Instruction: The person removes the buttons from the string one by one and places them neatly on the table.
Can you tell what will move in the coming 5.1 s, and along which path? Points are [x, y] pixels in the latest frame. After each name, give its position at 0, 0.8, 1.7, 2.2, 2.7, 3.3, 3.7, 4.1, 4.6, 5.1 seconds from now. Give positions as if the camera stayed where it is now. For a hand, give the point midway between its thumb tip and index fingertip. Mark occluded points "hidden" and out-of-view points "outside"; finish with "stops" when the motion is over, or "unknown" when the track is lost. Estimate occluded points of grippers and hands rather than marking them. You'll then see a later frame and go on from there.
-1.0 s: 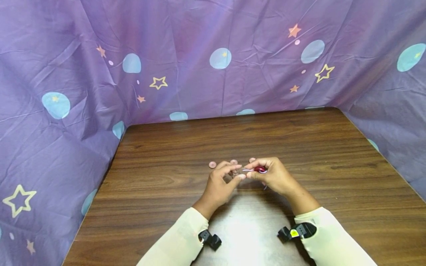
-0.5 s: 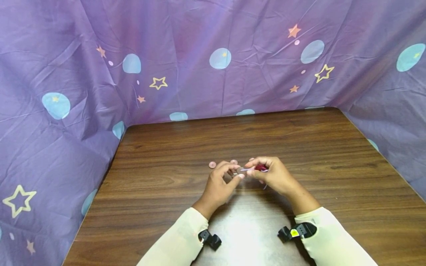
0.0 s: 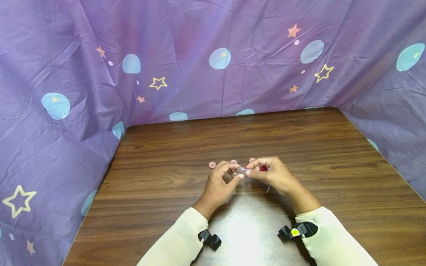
purple string with red buttons: [264, 169] [268, 167] [276, 163] [276, 161] [280, 161] [285, 161] [288, 163] stops
gray-brown button: [241, 171] [240, 170] [239, 170] [239, 170] [245, 170] [246, 172] [249, 173] [252, 173] [254, 174] [256, 175]
left hand: [247, 171] [246, 171] [246, 170] [246, 170] [251, 170] [252, 171] [255, 173] [258, 172] stops
right hand: [253, 170] [255, 170] [265, 164] [272, 161] [279, 159] [284, 159] [288, 161] stops

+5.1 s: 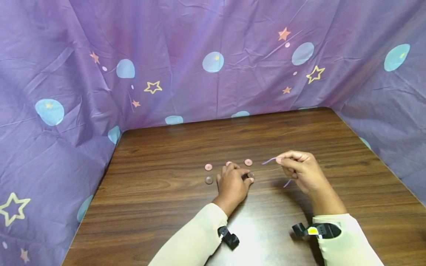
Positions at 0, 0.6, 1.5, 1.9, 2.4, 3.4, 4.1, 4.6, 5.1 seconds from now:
red button: hidden hidden hidden hidden [288, 159] [281, 159] [275, 163] [272, 166] [268, 165]
left hand: [257, 174] [258, 174] [258, 174] [258, 174] [259, 175] [248, 170] [244, 172] stops
right hand: [282, 159] [283, 159] [284, 159] [284, 158] [280, 160] [279, 158] [279, 158] [276, 162] [274, 164]

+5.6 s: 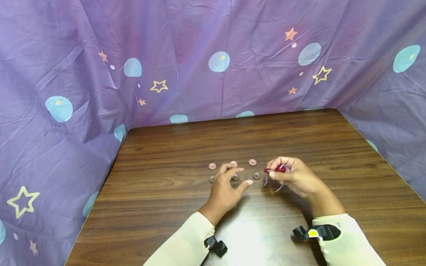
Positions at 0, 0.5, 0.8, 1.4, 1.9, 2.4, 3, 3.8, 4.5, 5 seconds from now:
purple string with red buttons: [280, 169] [273, 172] [270, 173] [270, 175] [268, 175] [268, 175] [268, 176] [271, 176] [273, 174] [274, 173]
red button: [268, 171] [259, 174] [255, 176] [253, 178] [253, 177] [251, 175] [250, 178] [246, 177] [238, 176] [232, 177]
left hand: [252, 175] [255, 175] [255, 176] [257, 178] [257, 178] [256, 176] [255, 178] [252, 177] [245, 176] [238, 176]
right hand: [275, 172] [269, 176] [267, 178] [267, 180] [261, 179] [258, 177] [258, 179] [258, 178] [260, 176] [260, 175]

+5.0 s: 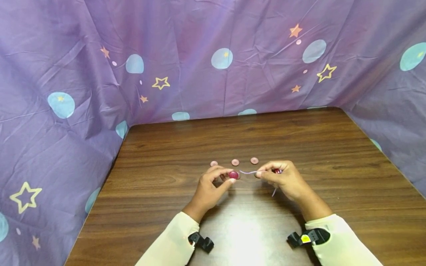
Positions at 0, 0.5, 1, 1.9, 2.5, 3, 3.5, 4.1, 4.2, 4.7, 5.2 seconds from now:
purple string with red buttons: [276, 172] [278, 171] [279, 171] [281, 170] [281, 166] [281, 165] [285, 164] [286, 159] [285, 159] [282, 162] [279, 161]
red button: [234, 175] [222, 177] [216, 178] [215, 183] [216, 189] stops
red button: hidden hidden hidden hidden hidden hidden hidden [284, 157] [284, 157] [279, 157] [274, 158]
left hand: [240, 175] [229, 177] [223, 178] [221, 184] [222, 188] [222, 190] stops
right hand: [263, 173] [264, 172] [266, 171] [267, 168] [277, 160] [279, 159] [282, 157] [282, 154] [282, 154] [281, 155] [277, 160]

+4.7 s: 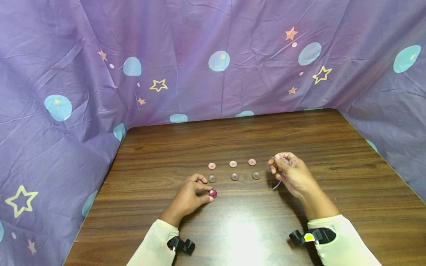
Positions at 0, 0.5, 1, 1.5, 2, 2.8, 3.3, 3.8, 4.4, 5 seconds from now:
purple string with red buttons: [280, 163] [276, 162] [276, 162] [275, 162] [273, 162] [271, 164] [270, 166] [268, 167] stops
red button: [276, 158] [272, 159] [271, 158] [269, 158] [267, 159] [263, 162] [261, 163] [259, 167] [257, 168] [256, 169]
left hand: [219, 193] [219, 193] [219, 193] [217, 183] [221, 175] [239, 170] [253, 167] [258, 166] [261, 168] [261, 170]
right hand: [279, 156] [274, 161] [273, 161] [272, 160] [270, 161] [268, 164] [266, 165] [265, 167] stops

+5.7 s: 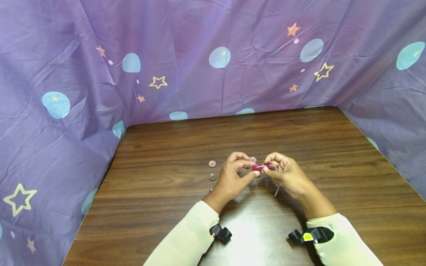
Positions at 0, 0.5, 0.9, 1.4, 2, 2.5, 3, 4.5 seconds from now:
purple string with red buttons: [272, 167] [271, 167] [271, 167] [273, 166] [275, 163] [276, 161] [277, 159] [281, 157]
red button: [256, 168] [257, 169] [256, 168] [254, 168] [251, 168] [249, 169] [244, 170] [232, 176]
left hand: [262, 169] [262, 168] [262, 168] [260, 169] [257, 169] [254, 169] [249, 170] [238, 176]
right hand: [269, 167] [266, 166] [264, 166] [266, 165] [269, 163] [272, 161] [275, 159] [279, 158]

